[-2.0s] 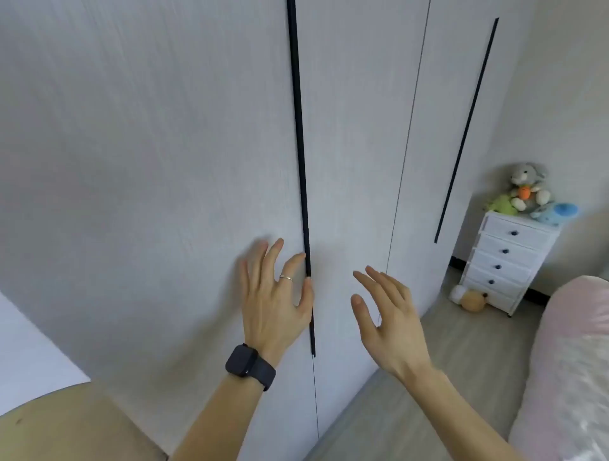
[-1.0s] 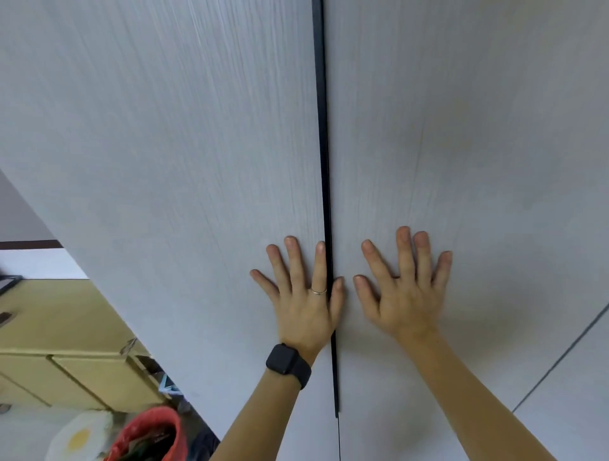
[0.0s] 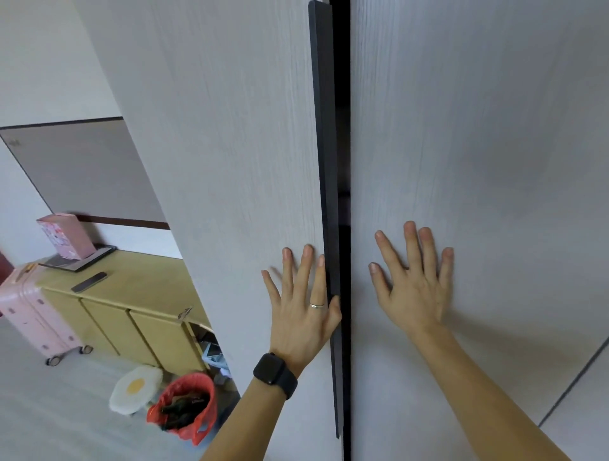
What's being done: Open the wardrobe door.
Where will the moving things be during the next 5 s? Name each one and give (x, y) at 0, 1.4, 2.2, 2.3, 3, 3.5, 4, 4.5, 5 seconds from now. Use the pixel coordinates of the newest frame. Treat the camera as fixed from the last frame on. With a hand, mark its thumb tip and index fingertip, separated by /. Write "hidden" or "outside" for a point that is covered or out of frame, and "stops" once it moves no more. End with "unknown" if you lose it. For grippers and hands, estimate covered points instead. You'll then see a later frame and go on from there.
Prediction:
wardrobe door with long black handle: (247, 200) (79, 338) (1, 261) outside (127, 268) stops
plain wardrobe door without handle: (476, 190) (476, 190) (476, 190) (476, 190) (476, 190) (476, 190) (490, 171) (474, 261) outside
left hand: (333, 291)/(317, 251) (89, 456)/(31, 411) outside outside (274, 375)/(268, 339) (364, 248)/(346, 213) (363, 248)/(349, 206) (354, 316)/(364, 281) outside/(510, 459)
right hand: (377, 263)/(388, 229) outside/(141, 448) (31, 429)/(1, 370) (33, 443)/outside (327, 389)/(327, 349) (422, 261)/(455, 218) (420, 264)/(454, 226) (369, 377)/(409, 339) outside

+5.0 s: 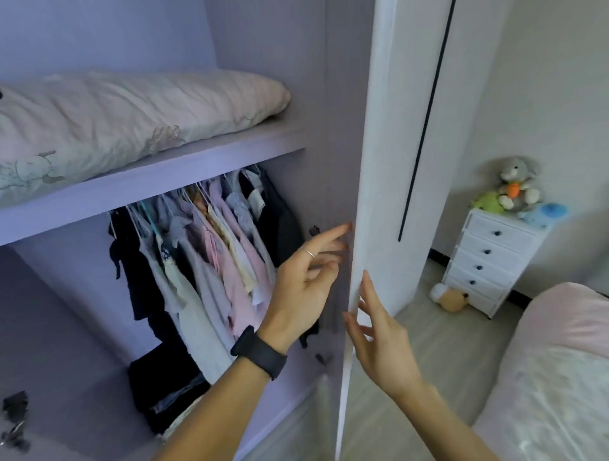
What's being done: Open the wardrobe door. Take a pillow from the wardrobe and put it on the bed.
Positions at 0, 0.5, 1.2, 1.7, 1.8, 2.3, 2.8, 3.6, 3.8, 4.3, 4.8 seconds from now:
plain wardrobe door without handle: (366, 209) (404, 192) (417, 162) (414, 175) (414, 175) (414, 175) (414, 175) hidden hidden hidden hidden
pale pink pillow with bow patch: (124, 119) (124, 119) (124, 119) (124, 119) (124, 119) (124, 119) (124, 119) (124, 119) (124, 65) (152, 81) (205, 111)
left hand: (328, 265)/(346, 226) (409, 277)/(421, 227) (435, 261)/(448, 212) (414, 266)/(432, 226) (394, 277)/(400, 243) (254, 306)/(247, 286) (134, 173)/(117, 146) (92, 90)/(55, 73) (91, 99)/(60, 87) (89, 110)/(54, 100) (56, 155)/outside
right hand: (344, 317)/(361, 272) (439, 296)/(466, 258) (478, 263)/(499, 231) (469, 284)/(496, 247) (445, 303)/(464, 267) (309, 313)/(306, 288) (229, 169)/(222, 143) (99, 39)/(99, 43) (76, 51)/(87, 64) (84, 77)/(96, 75) (113, 84)/(137, 87)

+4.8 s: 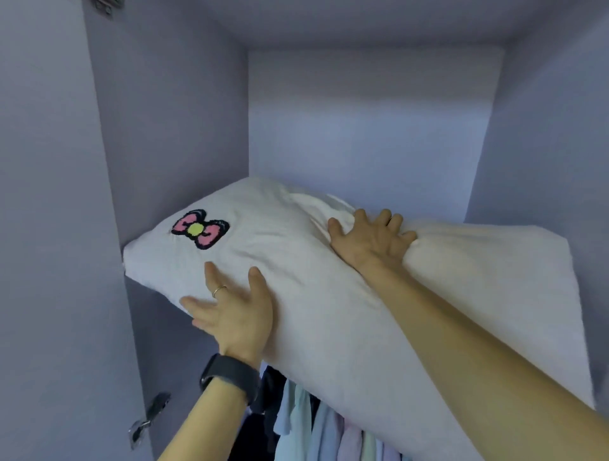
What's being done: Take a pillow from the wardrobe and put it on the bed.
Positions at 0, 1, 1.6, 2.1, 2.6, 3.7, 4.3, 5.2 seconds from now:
pale pink pillow with bow patch: (366, 309) (357, 353) outside outside hidden hidden hidden hidden
left hand: (256, 269)/(210, 263) (259, 302)/(192, 310) outside/(59, 440) unknown
right hand: (334, 222)/(358, 223) (335, 253)/(362, 210) unknown

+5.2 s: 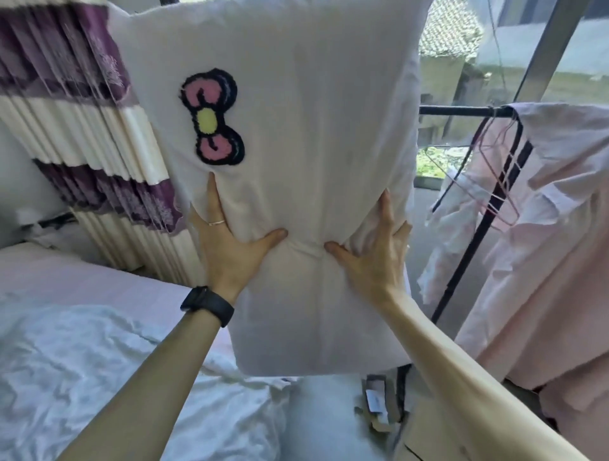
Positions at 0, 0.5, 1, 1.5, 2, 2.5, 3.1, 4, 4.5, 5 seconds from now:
pale pink pillow with bow patch: (300, 200) (234, 142) (218, 154) (180, 180) (97, 185) (29, 181) outside outside outside outside
left hand: (289, 229)/(215, 169) (234, 165)/(180, 136) (220, 166)/(176, 150) (184, 182)/(141, 178) (95, 181)/(44, 180) (23, 171)/outside outside outside outside outside
right hand: (325, 244)/(388, 186) (259, 173)/(288, 132) (237, 167)/(250, 138) (197, 179)/(193, 152) (111, 181)/(100, 156) (39, 174)/(24, 155) outside outside outside outside

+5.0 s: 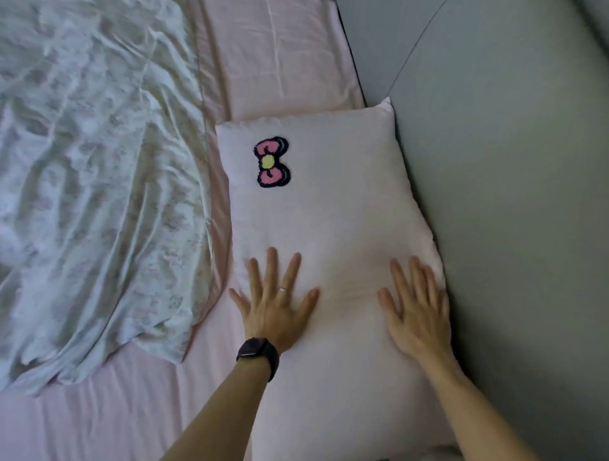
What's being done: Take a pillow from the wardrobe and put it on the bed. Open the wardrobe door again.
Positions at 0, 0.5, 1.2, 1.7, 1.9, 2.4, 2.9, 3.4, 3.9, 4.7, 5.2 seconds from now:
pale pink pillow with bow patch: (333, 271) (329, 272) (199, 189) stops
left hand: (315, 287)/(293, 253) (327, 349)/(272, 310) (291, 302)/(262, 267) (228, 300)/(216, 258) (61, 263)/(32, 192) unknown
right hand: (387, 289)/(401, 261) (385, 336)/(418, 315) (386, 281)/(413, 258) (322, 282)/(350, 249) (155, 246)/(200, 190) unknown

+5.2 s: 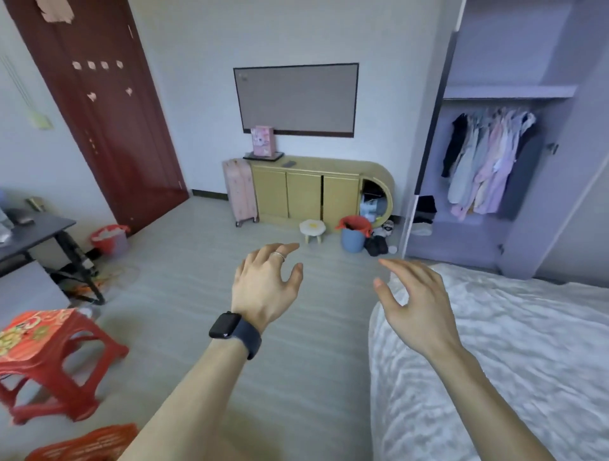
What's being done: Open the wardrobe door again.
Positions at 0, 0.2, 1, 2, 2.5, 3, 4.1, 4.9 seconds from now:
left hand: (298, 263)/(295, 244) (310, 218)/(309, 204) (341, 156)/(346, 151) (451, 143)/(459, 141) (542, 139)/(553, 137) outside outside outside
right hand: (380, 282)/(381, 262) (376, 233)/(379, 219) (378, 168)/(384, 162) (457, 150)/(466, 148) (542, 145)/(555, 142) outside outside outside

